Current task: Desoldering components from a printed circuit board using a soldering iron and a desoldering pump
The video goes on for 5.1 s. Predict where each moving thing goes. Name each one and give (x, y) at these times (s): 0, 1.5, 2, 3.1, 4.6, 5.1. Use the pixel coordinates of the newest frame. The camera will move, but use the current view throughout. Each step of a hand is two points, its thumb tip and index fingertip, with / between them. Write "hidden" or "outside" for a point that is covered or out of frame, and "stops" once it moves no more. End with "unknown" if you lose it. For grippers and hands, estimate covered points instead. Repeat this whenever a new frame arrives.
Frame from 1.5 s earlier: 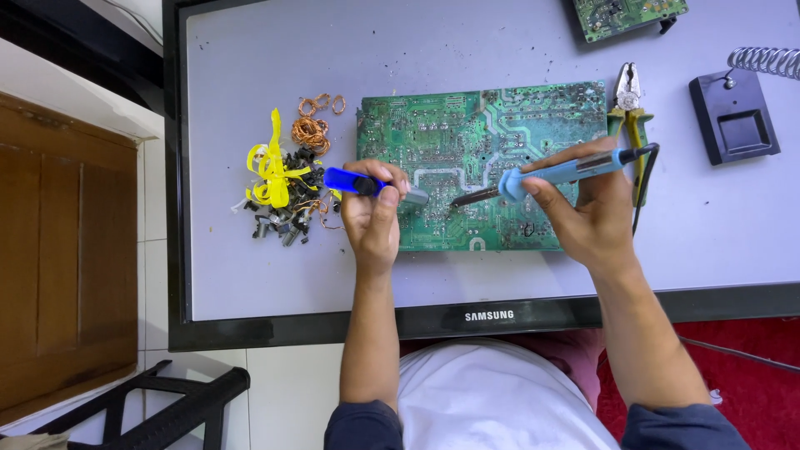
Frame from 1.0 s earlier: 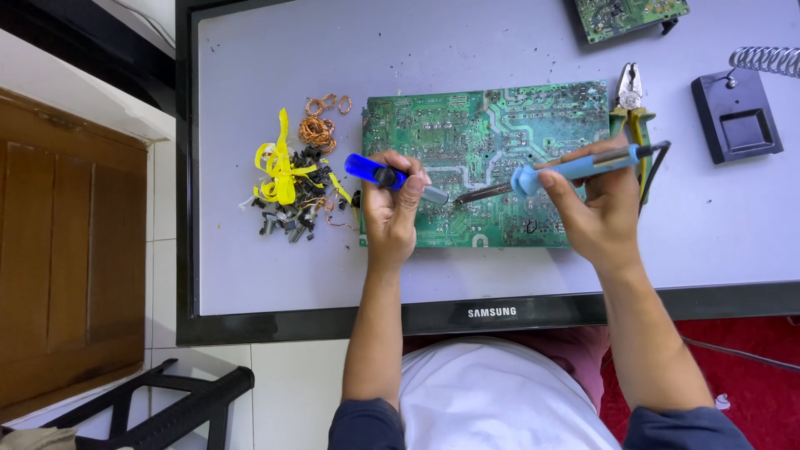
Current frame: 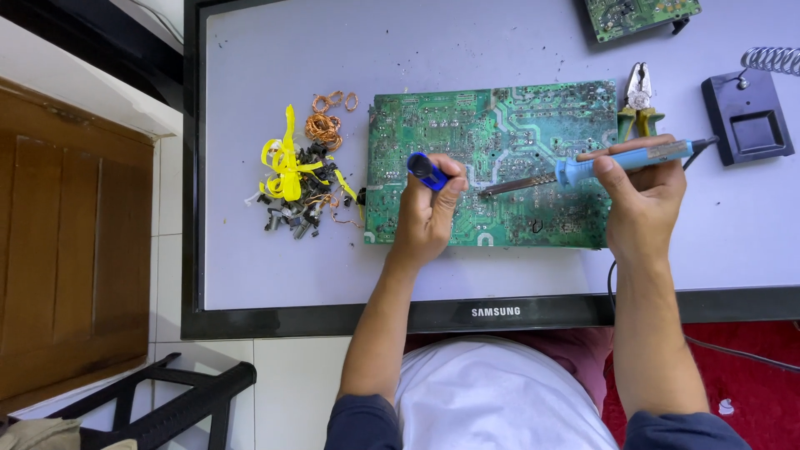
blue desoldering pump: (436, 179) (388, 173) (376, 174) (382, 173) (422, 186) (383, 176)
light blue soldering iron: (590, 169) (563, 178) (558, 182) (535, 207) (588, 164) (569, 175)
left hand: (459, 183)/(458, 173) (394, 172)/(414, 168) (378, 174)/(399, 167) (382, 172)/(404, 168) (447, 188)/(444, 178) (382, 184)/(401, 167)
right hand: (599, 158)/(621, 153) (579, 164)/(601, 156) (577, 183)/(598, 166) (537, 215)/(547, 202) (598, 151)/(614, 147) (584, 162)/(599, 157)

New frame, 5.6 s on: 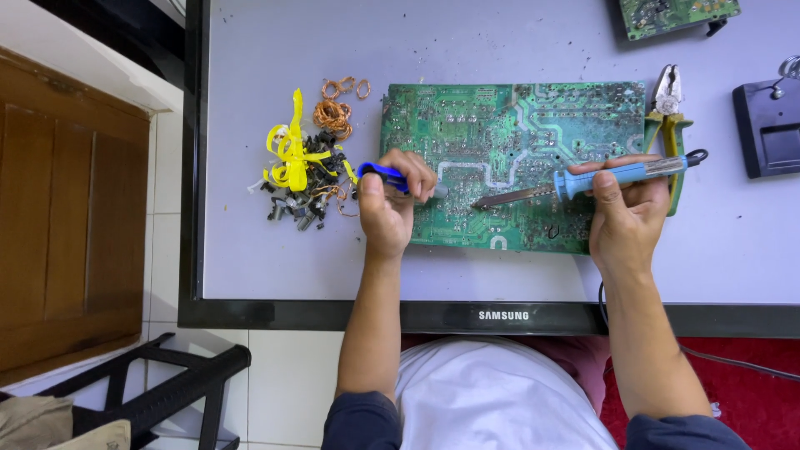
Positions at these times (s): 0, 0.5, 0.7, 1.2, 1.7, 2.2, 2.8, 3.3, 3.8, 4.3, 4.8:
blue desoldering pump: (398, 181) (408, 169) (407, 171) (391, 175) (396, 182) (396, 181) (397, 179) (416, 184) (430, 185) (410, 177) (413, 174)
left hand: (380, 173)/(414, 194) (409, 164)/(426, 163) (409, 166)/(429, 165) (383, 172)/(402, 171) (394, 179)/(414, 177) (393, 179)/(412, 176) (395, 176)/(416, 174) (439, 189)/(428, 169) (459, 190)/(448, 176) (439, 178)/(433, 165) (403, 163)/(436, 196)
right hand: (602, 172)/(616, 166) (605, 170)/(617, 165) (603, 173)/(616, 167) (601, 173)/(617, 165) (606, 172)/(621, 165) (596, 177)/(617, 169) (589, 182)/(619, 175) (591, 194)/(623, 180) (602, 176)/(631, 168) (618, 163)/(634, 157) (602, 165)/(616, 161)

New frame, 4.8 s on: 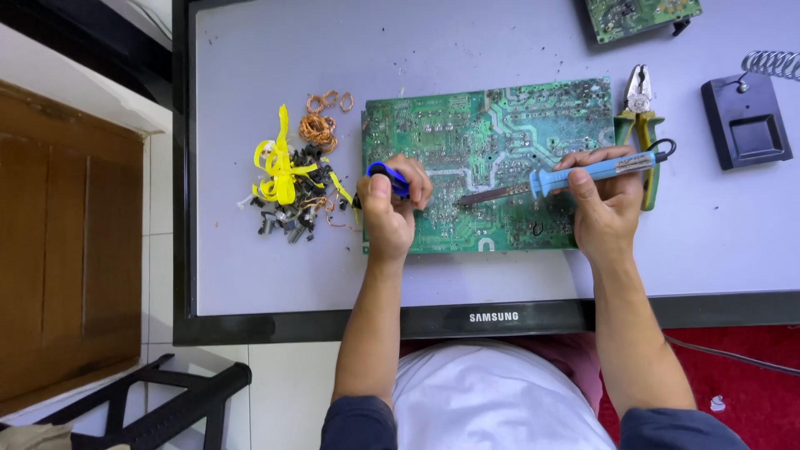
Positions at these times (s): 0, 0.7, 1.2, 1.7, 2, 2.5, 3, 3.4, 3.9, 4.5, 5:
blue desoldering pump: (394, 183) (397, 172) (387, 185) (394, 184) (410, 186) (417, 185) (382, 193) (394, 191) (403, 172) (380, 183) (412, 185)
left hand: (383, 172)/(418, 202) (405, 175)/(428, 181) (384, 181)/(407, 182) (405, 185)/(405, 173) (437, 183)/(423, 174) (444, 182)/(439, 178) (344, 199)/(404, 205) (384, 188)/(420, 210) (411, 173)/(433, 181) (400, 183)/(392, 165) (439, 186)/(427, 172)
right hand: (577, 165)/(592, 160) (570, 170)/(593, 163) (569, 152)/(590, 156) (569, 155)/(590, 159) (586, 153)/(605, 158) (590, 153)/(606, 159) (577, 157)/(588, 160) (568, 163)/(590, 165) (567, 171)/(593, 169) (565, 177)/(593, 172) (588, 158)/(608, 160)

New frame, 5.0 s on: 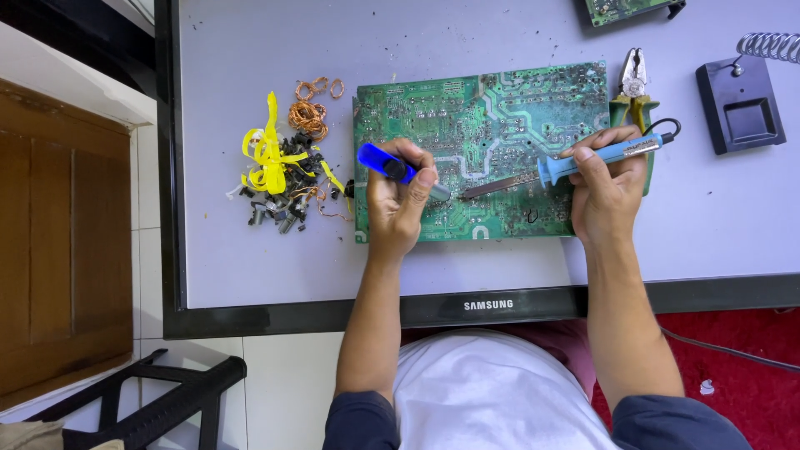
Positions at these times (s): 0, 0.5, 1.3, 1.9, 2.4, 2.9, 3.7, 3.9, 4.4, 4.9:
blue desoldering pump: (402, 171) (396, 171) (389, 164) (399, 149) (379, 168) (384, 167) (395, 169) (404, 169) (415, 164) (384, 158)
light blue soldering iron: (565, 166) (563, 166) (552, 163) (553, 171) (553, 171) (562, 157) (567, 155) (566, 155) (566, 155) (569, 146)
left hand: (430, 172)/(418, 157) (425, 167)/(421, 161) (374, 155)/(415, 183) (404, 153)/(427, 161) (375, 167)/(404, 178) (374, 163)/(408, 181) (393, 169)/(407, 164) (406, 168)/(421, 166) (443, 160)/(440, 159) (339, 162)/(405, 169)
right hand: (581, 143)/(602, 145) (582, 141)/(601, 143) (573, 143)/(587, 146) (563, 157)/(589, 157) (564, 163)/(593, 152) (592, 143)/(607, 142) (591, 142)/(605, 138) (591, 142)/(604, 136) (594, 140)/(602, 137) (596, 135)/(608, 133)

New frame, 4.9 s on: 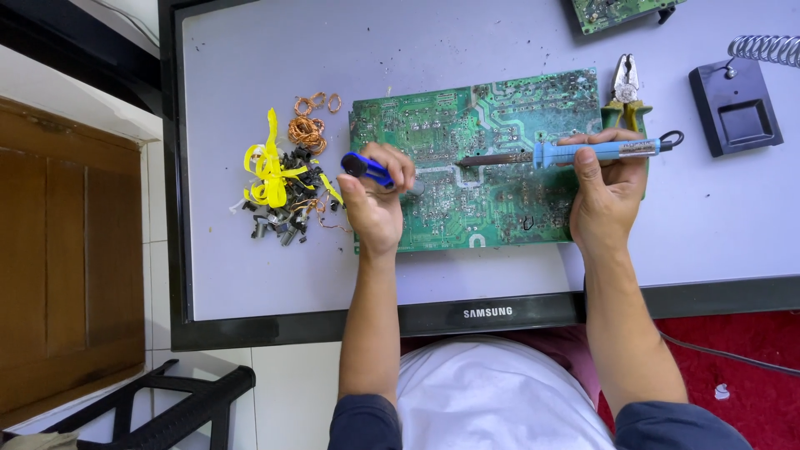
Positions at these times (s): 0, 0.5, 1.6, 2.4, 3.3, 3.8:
blue desoldering pump: (378, 172) (400, 160) (377, 169) (375, 176) (405, 176) (376, 184)
light blue soldering iron: (561, 154) (559, 161) (551, 166) (532, 183) (574, 152) (568, 155)
left hand: (333, 178)/(398, 182) (403, 159)/(432, 167) (376, 168)/(404, 160) (373, 175)/(388, 157) (431, 177)/(425, 170) (344, 196)/(400, 194)
right hand: (587, 143)/(599, 140) (588, 147)/(595, 145) (572, 150)/(589, 147) (520, 192)/(536, 184) (589, 129)/(605, 128) (581, 131)/(598, 130)

